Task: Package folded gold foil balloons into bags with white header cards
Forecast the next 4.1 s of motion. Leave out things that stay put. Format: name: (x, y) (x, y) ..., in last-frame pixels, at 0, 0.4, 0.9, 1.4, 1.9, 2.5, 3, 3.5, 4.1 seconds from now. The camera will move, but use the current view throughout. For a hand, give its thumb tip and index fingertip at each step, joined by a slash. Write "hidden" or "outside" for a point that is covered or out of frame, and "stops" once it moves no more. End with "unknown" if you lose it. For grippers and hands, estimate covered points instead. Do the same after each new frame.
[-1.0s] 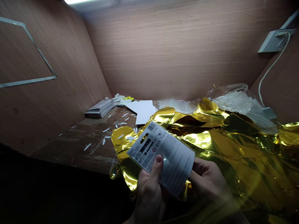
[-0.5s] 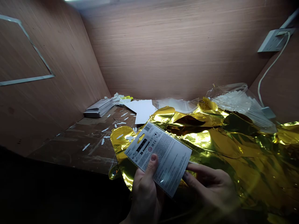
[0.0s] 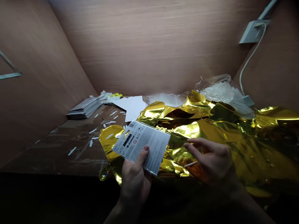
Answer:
clear bag with white printed header card: (142, 147) (143, 143) (144, 145) (143, 147) (145, 148) (150, 151) (150, 153) (152, 153) (160, 155)
thin white straw: (192, 164) (198, 161) (189, 137) (189, 135) (189, 142) (191, 142) (193, 146) (189, 144) hidden
left hand: (148, 147)/(142, 138) (149, 144)/(144, 134) (147, 144)/(145, 137) (145, 145)/(142, 138) (146, 146)/(144, 141) (151, 149)/(155, 146) (150, 150)/(153, 147) (156, 154)/(146, 142) (161, 154)/(150, 142)
right hand: (187, 144)/(188, 142) (205, 157)/(202, 156) (211, 140)/(207, 139) (213, 140)/(208, 140) (213, 150)/(208, 148) (215, 149)/(211, 148) (219, 150)/(215, 150) (210, 152)/(204, 149) (197, 149)/(199, 150)

